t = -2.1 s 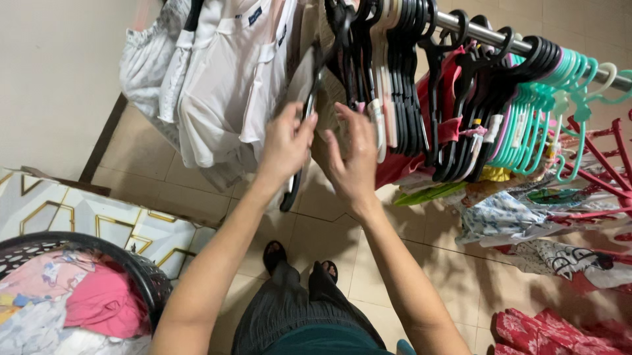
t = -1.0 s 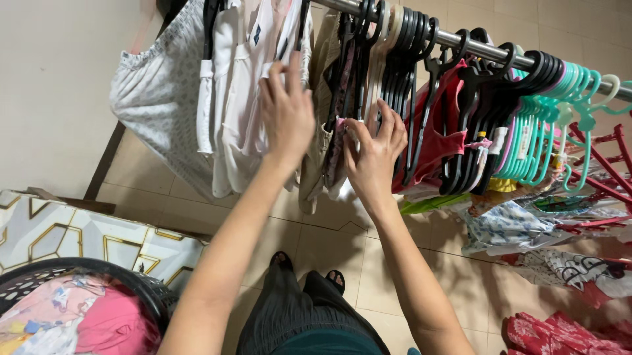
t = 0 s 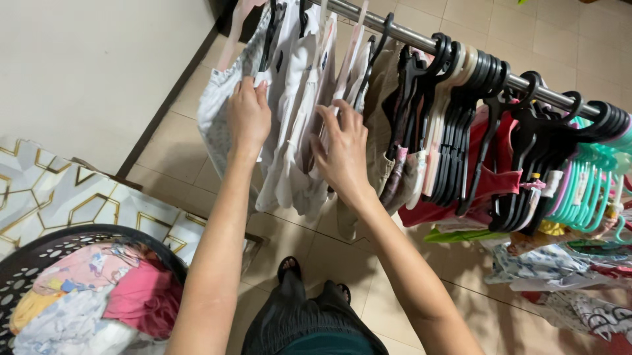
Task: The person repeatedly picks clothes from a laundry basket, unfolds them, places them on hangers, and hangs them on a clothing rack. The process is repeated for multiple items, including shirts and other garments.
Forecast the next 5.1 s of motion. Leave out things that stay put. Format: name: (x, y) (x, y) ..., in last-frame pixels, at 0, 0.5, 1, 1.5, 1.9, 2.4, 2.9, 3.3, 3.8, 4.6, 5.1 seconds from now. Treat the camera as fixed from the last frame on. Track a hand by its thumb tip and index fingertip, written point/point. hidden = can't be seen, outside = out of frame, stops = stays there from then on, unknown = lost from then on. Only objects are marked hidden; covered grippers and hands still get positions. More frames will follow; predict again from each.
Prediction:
sheer white garment on black hanger: (363, 89) (352, 104) (348, 92) (345, 95) (371, 124) stops
white top on black hanger: (262, 84) (270, 76) (271, 84) (263, 100) (274, 169) (277, 221) (270, 242) (272, 250) (278, 205) (281, 68) (277, 74)
white shirt on black hanger: (291, 94) (295, 78) (297, 76) (299, 81) (281, 109) (254, 142) (293, 131) (311, 124) (311, 134) (314, 102) (295, 110)
pale garments on pink hangers: (324, 108) (328, 104) (326, 102) (326, 91) (345, 117) stops
left hand: (263, 82)/(258, 85) (305, 105)/(296, 80) (307, 89)/(285, 57) (304, 94)/(292, 87) (294, 160)/(285, 158) (284, 219)/(273, 208) (276, 242)/(268, 247) (277, 246)/(267, 245) (285, 208)/(275, 203) (285, 66)/(276, 63) (282, 76)/(268, 67)
right hand: (316, 139)/(320, 108) (337, 132)/(347, 99) (336, 132)/(328, 94) (312, 133)/(321, 101) (278, 125)/(272, 104) (252, 128)/(256, 135) (310, 136)/(300, 119) (328, 135)/(323, 105) (327, 148)/(316, 121) (325, 150)/(312, 119) (281, 157)/(304, 115)

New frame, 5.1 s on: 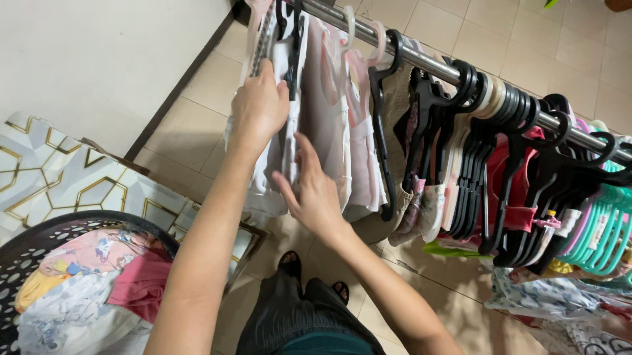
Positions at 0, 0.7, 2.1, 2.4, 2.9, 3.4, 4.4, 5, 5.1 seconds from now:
sheer white garment on black hanger: (381, 143) (381, 143) (327, 114) (341, 122) (328, 158) stops
white top on black hanger: (276, 84) (265, 111) (274, 103) (256, 193) stops
white shirt on black hanger: (292, 128) (288, 122) (292, 104) (288, 123) (274, 184) stops
pale garments on pink hangers: (348, 128) (348, 128) (313, 114) (315, 124) (297, 159) stops
plain white garment: (104, 337) (104, 337) (104, 337) (104, 337) (104, 337) (104, 337) (176, 310) (88, 304) (103, 311)
left hand: (283, 83)/(268, 74) (287, 155)/(268, 128) (317, 124)/(302, 118) (336, 156)/(321, 130) (312, 280)/(306, 263) outside (177, 321)/(175, 310) (91, 338)/(62, 330) (134, 331)/(118, 319)
right hand: (276, 174)/(303, 132) (339, 273)/(349, 241) (396, 95)/(429, 62) (387, 135)/(393, 109) (323, 268)/(318, 250) (263, 325)/(246, 310) (191, 333)/(178, 318) (191, 353)/(183, 336) (191, 350)/(185, 333)

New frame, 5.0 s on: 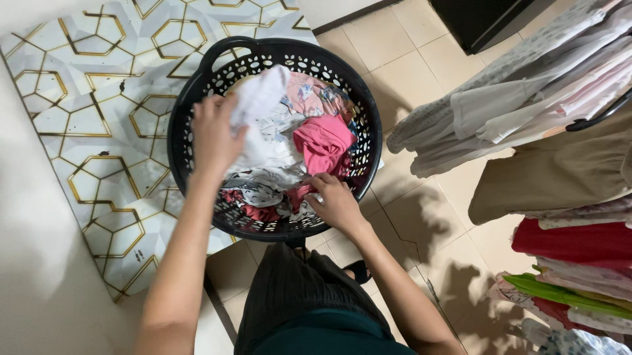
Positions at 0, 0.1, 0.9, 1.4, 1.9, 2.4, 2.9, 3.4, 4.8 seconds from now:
white printed top with navy label: hidden hidden hidden hidden (249, 123) (249, 123) (246, 129) (259, 82) (568, 192)
plain white garment: (257, 104) (251, 121) (255, 123) (255, 123) (307, 203) (269, 195) stops
yellow garment: (247, 92) (247, 92) (247, 92) (252, 97) (304, 123) (312, 134) (309, 131) (310, 133) (295, 124)
light pink floral garment: (314, 97) (314, 97) (314, 97) (314, 97) (322, 153) (334, 172) (331, 169) (320, 183) (315, 174)
left hand: (248, 131)/(237, 106) (265, 153)/(260, 134) (281, 186)/(283, 184) (273, 133)/(263, 113) (294, 227)/(291, 217) (276, 135)/(272, 132) (255, 141)/(245, 144) (246, 73)/(233, 81) (389, 219)/(400, 196)
right hand: (308, 199)/(307, 183) (308, 198)/(309, 182) (317, 190)/(321, 179) (315, 188)/(319, 179) (313, 160)/(315, 120) (312, 192)/(309, 174) (309, 190)/(311, 175) (319, 189)/(323, 172) (622, 211)/(586, 162)

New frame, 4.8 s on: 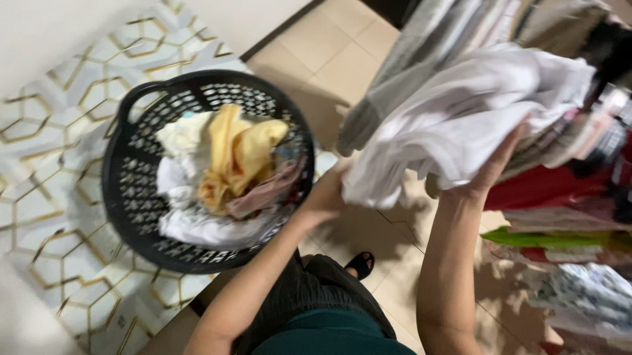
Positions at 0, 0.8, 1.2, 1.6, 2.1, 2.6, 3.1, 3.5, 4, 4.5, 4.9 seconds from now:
white printed top with navy label: (464, 118) (455, 194) (485, 212) (515, 206) (578, 204) (555, 193) (515, 186) (501, 182) (546, 200) (489, 204) (495, 208)
black plastic hanger: hidden (621, 141) (621, 141) (621, 141) (621, 141) (631, 110) outside (539, 240) (531, 189) (514, 189) (445, 181)
left hand: (355, 198)/(360, 175) (423, 172)/(424, 165) (432, 199)/(420, 192) (418, 159)/(433, 154) (448, 176)/(473, 174) (452, 182)/(464, 178) (425, 159)/(452, 156) (421, 165)/(459, 156) (463, 175)/(491, 164) (448, 175)/(470, 163) (405, 172)/(417, 167)
right hand: (533, 123)/(498, 92) (423, 196)/(428, 176) (488, 209)/(486, 196) (506, 217)/(516, 214) (570, 167)/(584, 152) (593, 136)/(586, 133) outside (592, 319)/(597, 300) (556, 243)/(577, 245) (446, 209)/(451, 209) (494, 222)/(492, 207)

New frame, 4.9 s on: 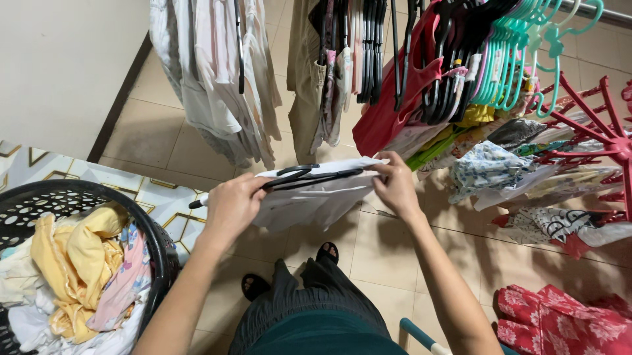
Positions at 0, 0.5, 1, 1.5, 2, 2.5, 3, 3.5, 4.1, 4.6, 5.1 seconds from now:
sheer white garment on black hanger: (247, 54) (247, 54) (247, 54) (247, 54) (247, 54) (257, 41) (284, 32) (304, 28) (307, 37) (306, 45) (313, 85)
white printed top with navy label: (311, 195) (313, 191) (337, 186) (316, 184) (295, 205) (312, 191) (304, 169) (279, 108) (266, 48) (259, 60) (273, 79)
black plastic hanger: (296, 179) (313, 171) (357, 161) (325, 170) (291, 192) (297, 166) (277, 114) (262, 18) outside outside outside
left hand: (262, 192)/(271, 181) (283, 179)/(281, 157) (252, 161)/(252, 155) (337, 175)/(335, 174) (301, 182)/(313, 188) (311, 170)/(325, 187) (294, 125)/(304, 153) (278, 41)/(287, 71) outside/(267, 1) outside (246, 99)/(243, 89)
right hand: (376, 177)/(367, 166) (366, 176)/(368, 170) (407, 173)/(407, 169) (382, 179)/(377, 169) (350, 148)/(338, 131) (248, 74)/(253, 58) (294, 40)/(298, 39) (308, 60)/(312, 59) (312, 66)/(318, 61) (312, 67)/(321, 54) (322, 114)/(335, 86)

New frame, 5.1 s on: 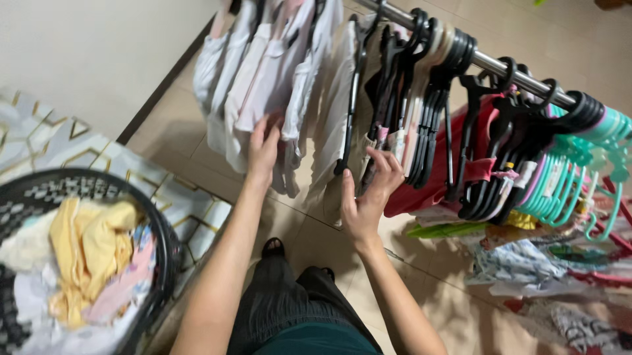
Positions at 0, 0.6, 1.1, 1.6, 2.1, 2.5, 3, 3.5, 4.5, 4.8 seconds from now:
yellow garment: (91, 251) (91, 251) (91, 251) (142, 249) (166, 234) (152, 234) (137, 233) stops
light pink floral garment: (128, 278) (128, 278) (128, 278) (140, 290) (158, 259) (111, 270) outside stops
crumpled white garment: (35, 291) (35, 291) (35, 291) (90, 289) (104, 274) (92, 274) (41, 278) outside (4, 268) (91, 246)
left hand: (278, 125)/(277, 113) (161, 221)/(166, 214) (94, 292)/(89, 290) (102, 270)/(104, 270) (128, 268)/(127, 278) (115, 260)/(119, 266) (96, 240)/(106, 237) (124, 258)/(75, 245) (65, 245)/(39, 242) (129, 239)/(102, 220)
right hand: (349, 171)/(369, 150) (295, 223)/(302, 201) (218, 264)/(208, 243) (156, 313)/(125, 285) (202, 247)/(177, 233) (189, 264)/(172, 230) (113, 258)/(126, 242) (83, 191)/(85, 191) (165, 194)/(165, 156) (203, 217)/(199, 195)

